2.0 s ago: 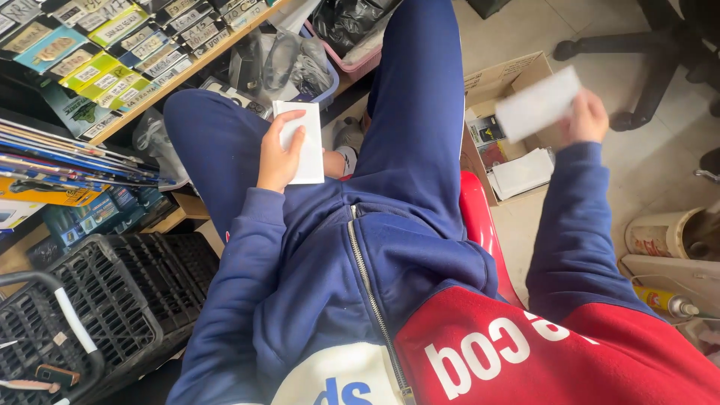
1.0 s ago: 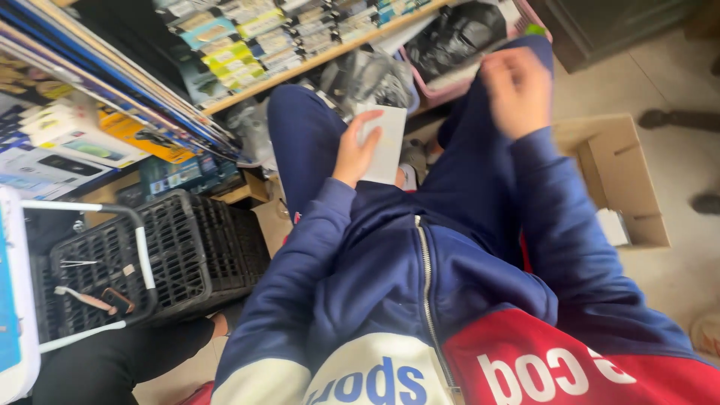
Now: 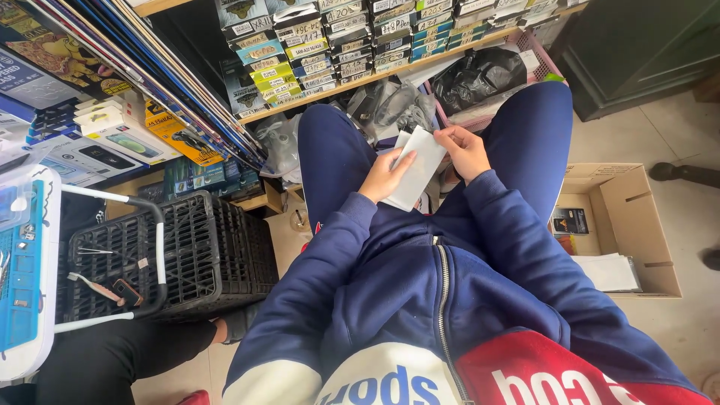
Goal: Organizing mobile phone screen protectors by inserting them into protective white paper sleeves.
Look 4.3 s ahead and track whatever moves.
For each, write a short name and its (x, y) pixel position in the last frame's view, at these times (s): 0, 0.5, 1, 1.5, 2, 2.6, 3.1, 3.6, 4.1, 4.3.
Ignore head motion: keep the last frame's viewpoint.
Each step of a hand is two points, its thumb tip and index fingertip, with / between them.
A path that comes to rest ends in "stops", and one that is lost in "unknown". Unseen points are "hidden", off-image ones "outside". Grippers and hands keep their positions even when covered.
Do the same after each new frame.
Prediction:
stack of white paper sleeves: (412, 169) (414, 168) (413, 168) (407, 165) stops
black screen protector with gold logo: hidden (439, 127) (457, 119) (466, 111) (438, 131) (435, 128) (435, 128) (430, 127) (426, 124) (429, 129)
left hand: (419, 150)/(422, 161) (416, 151)/(420, 157) (419, 151)/(422, 158) (409, 148)/(413, 148) (415, 147)/(419, 150) (410, 143)/(415, 148) stops
right hand: (436, 132)/(437, 137) (450, 121)/(447, 128) (479, 111)/(467, 123) (497, 106)/(485, 111) (458, 115)/(459, 115) (430, 130)/(425, 116) (414, 147)/(403, 136) (417, 149)/(405, 137) (414, 152)/(403, 140) (449, 119)/(454, 95)

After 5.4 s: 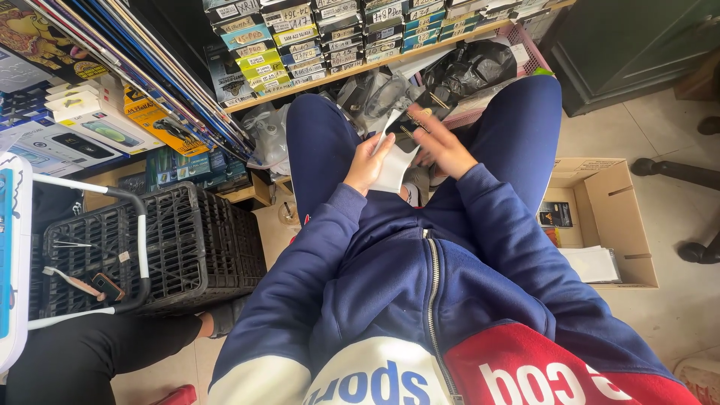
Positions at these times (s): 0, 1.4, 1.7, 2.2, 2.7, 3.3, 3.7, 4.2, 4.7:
right hand: (415, 132)/(410, 109) (407, 136)/(398, 121) (422, 123)/(425, 99) (424, 121)/(437, 87) (427, 120)/(440, 87) (414, 130)/(412, 109) (425, 124)/(439, 91) (421, 124)/(433, 91) (428, 120)/(441, 88)

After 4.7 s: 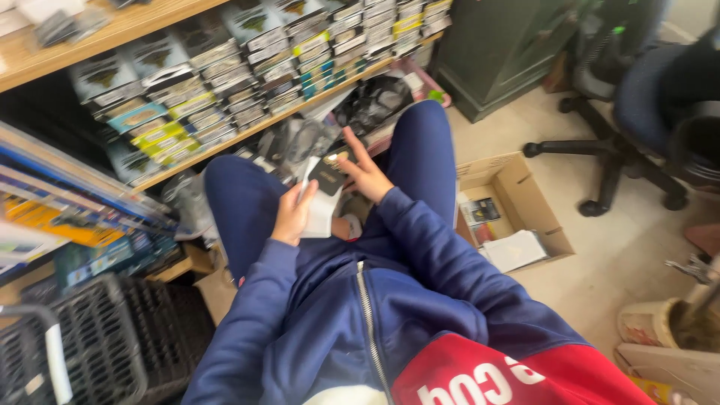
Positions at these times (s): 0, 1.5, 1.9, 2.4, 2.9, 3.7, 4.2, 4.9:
black screen protector with gold logo: (336, 164) (317, 152) (335, 159) (336, 164) (338, 162) (338, 163) (339, 162) (332, 162)
left hand: (317, 181)/(323, 184) (303, 176)/(310, 184) (315, 179)/(321, 184) (318, 179)/(325, 182) (317, 177)/(324, 179) (316, 182)/(325, 177) (319, 179)/(326, 180) (310, 180)/(317, 192)
right hand: (340, 158)/(344, 128) (328, 181)/(316, 183) (348, 153)/(354, 127) (346, 151)/(347, 126) (329, 169)/(323, 152) (340, 156)/(345, 130) (346, 152)/(348, 127) (340, 160)/(343, 131)

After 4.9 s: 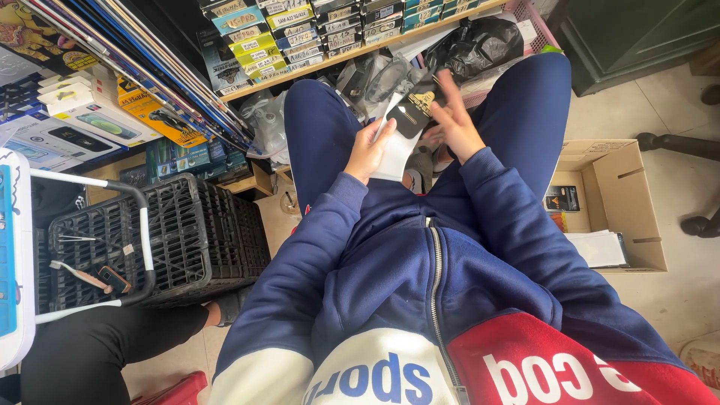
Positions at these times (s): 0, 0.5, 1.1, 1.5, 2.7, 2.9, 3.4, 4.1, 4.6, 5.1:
right hand: (431, 104)/(442, 72) (442, 97)/(451, 69) (434, 99)/(429, 85) (416, 115)/(413, 91) (412, 123)/(408, 98) (413, 120)/(405, 102) (408, 124)/(397, 107) (435, 100)/(441, 71) (410, 129)/(396, 127) (436, 101)/(450, 68)

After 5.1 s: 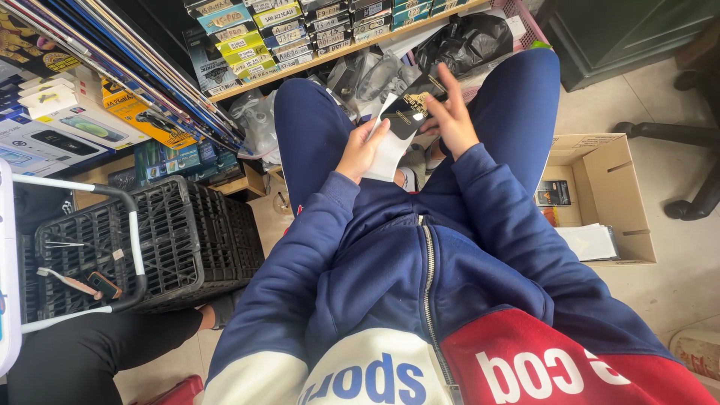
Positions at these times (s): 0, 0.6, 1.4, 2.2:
left hand: (387, 122)/(396, 129) (387, 123)/(392, 129) (390, 123)/(400, 130) (406, 126)/(404, 127)
right hand: (427, 99)/(440, 65) (428, 99)/(435, 67) (429, 97)/(440, 66) (432, 95)/(428, 99)

